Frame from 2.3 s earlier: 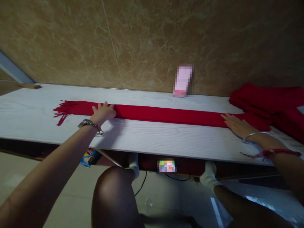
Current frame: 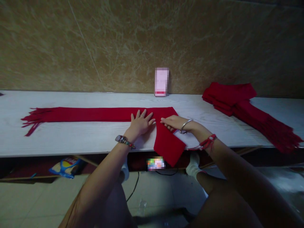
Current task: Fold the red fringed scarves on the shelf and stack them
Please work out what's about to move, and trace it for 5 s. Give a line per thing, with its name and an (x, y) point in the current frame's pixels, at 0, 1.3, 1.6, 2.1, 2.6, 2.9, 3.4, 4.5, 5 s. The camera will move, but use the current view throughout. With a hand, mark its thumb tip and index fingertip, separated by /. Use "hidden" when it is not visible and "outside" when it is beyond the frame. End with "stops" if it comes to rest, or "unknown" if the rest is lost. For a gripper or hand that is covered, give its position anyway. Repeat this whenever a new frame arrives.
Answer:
red fringed scarf: (124, 115) (127, 114) (128, 112) (126, 114) (136, 111) (137, 110) (139, 109) (140, 110) (137, 111)
left hand: (154, 120)/(153, 114) (153, 129)/(150, 125) (143, 125)/(143, 117) (146, 127)/(148, 119) (162, 127)/(173, 115) (152, 118)/(157, 113) (155, 116)/(153, 120) (120, 114)/(123, 111) (100, 114)/(97, 111)
right hand: (158, 120)/(160, 128) (167, 116)/(163, 114) (165, 115)/(160, 110) (164, 115)/(165, 102) (179, 108)/(182, 99) (177, 120)/(178, 114) (169, 116)/(164, 116) (157, 122)/(154, 116) (158, 123)/(155, 115)

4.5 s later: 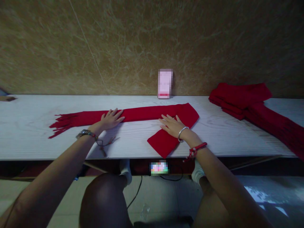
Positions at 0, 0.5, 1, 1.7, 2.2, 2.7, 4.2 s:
red fringed scarf: (143, 113) (140, 114) (142, 114) (162, 112) (162, 112) (162, 113) (167, 113)
left hand: (123, 117)/(125, 114) (103, 117)/(100, 115) (86, 85)/(78, 93) (154, 125)/(154, 118) (162, 131)/(163, 125) (168, 138)/(171, 130) (174, 131)/(172, 127)
right hand: (160, 126)/(157, 119) (162, 126)/(158, 118) (162, 126)/(159, 120) (171, 131)/(168, 133) (178, 134)/(176, 138) (189, 134)/(185, 134) (192, 136)/(180, 136)

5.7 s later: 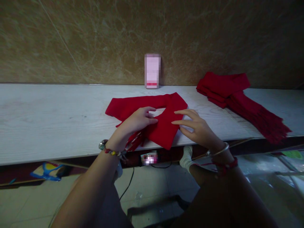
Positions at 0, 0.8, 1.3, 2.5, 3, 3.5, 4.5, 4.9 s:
red fringed scarf: (151, 103) (150, 102) (149, 103) (153, 103) (154, 119) (153, 119) (164, 117) (163, 116)
left hand: (157, 121)/(157, 111) (137, 118)/(142, 101) (142, 124)/(135, 116) (155, 121)/(152, 124) (148, 122)/(144, 121) (147, 120)/(144, 120) (155, 123)/(155, 113) (146, 119)/(147, 107)
right hand: (181, 126)/(172, 126) (161, 124)/(158, 126) (165, 124)/(160, 127) (155, 113)/(152, 115) (173, 121)/(171, 122) (160, 125)/(160, 124) (194, 127)/(193, 130) (182, 130)/(173, 123)

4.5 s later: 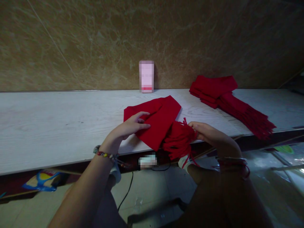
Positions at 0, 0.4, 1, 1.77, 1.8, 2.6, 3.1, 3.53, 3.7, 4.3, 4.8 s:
red fringed scarf: (159, 119) (159, 118) (156, 114) (154, 116) (155, 116) (152, 115) (152, 115) (151, 116) (151, 116) (151, 118) (150, 116)
left hand: (151, 126)/(150, 116) (142, 122)/(143, 111) (144, 133)/(153, 123) (141, 135)/(153, 129) (140, 136)/(153, 130) (138, 138)/(141, 118) (131, 125)/(139, 116) (130, 124)/(140, 115) (128, 128)/(141, 117) (139, 130)/(143, 116) (134, 123)/(139, 122)
right hand: (187, 127)/(187, 131) (176, 131)/(168, 125) (163, 129)/(162, 119) (170, 115)/(168, 109) (170, 115)/(169, 108) (141, 143)/(141, 135) (143, 135)/(137, 137) (136, 142)/(134, 143) (141, 140)/(138, 141) (154, 129)/(148, 126) (160, 119)/(156, 111)

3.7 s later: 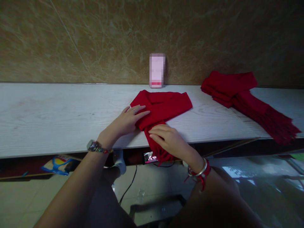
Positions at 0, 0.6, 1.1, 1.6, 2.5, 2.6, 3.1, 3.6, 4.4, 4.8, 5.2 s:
left hand: (136, 122)/(149, 112) (147, 125)/(152, 112) (142, 118)/(147, 117) (142, 121)/(147, 123) (139, 108)/(143, 101) (141, 108)/(143, 100) (141, 110)/(143, 102) (140, 108)/(141, 104) (147, 118)/(148, 108) (148, 124)/(150, 110) (146, 123)/(150, 111)
right hand: (150, 135)/(146, 136) (163, 125)/(157, 122) (168, 115)/(164, 107) (167, 116)/(164, 107) (165, 118)/(154, 111) (164, 118)/(152, 114) (156, 124)/(147, 121) (148, 129)/(140, 126) (158, 132)/(152, 125) (172, 126)/(165, 123) (158, 122)/(156, 112)

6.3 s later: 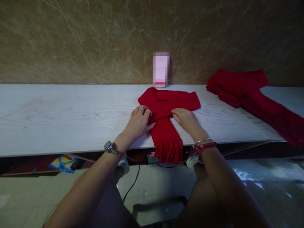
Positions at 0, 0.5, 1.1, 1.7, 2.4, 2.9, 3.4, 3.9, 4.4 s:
left hand: (152, 122)/(151, 116) (149, 125)/(146, 115) (137, 108)/(147, 106) (133, 108)/(139, 109) (132, 107)/(138, 108) (139, 110)/(143, 108) (141, 111)/(143, 105) (139, 108)/(142, 104) (143, 127)/(149, 124)
right hand: (174, 113)/(168, 112) (175, 114)/(171, 113) (149, 128)/(150, 127) (147, 128)/(144, 131) (170, 117)/(166, 111) (171, 117)/(168, 111) (171, 117)/(167, 111) (167, 118)/(160, 113) (168, 117)/(161, 114)

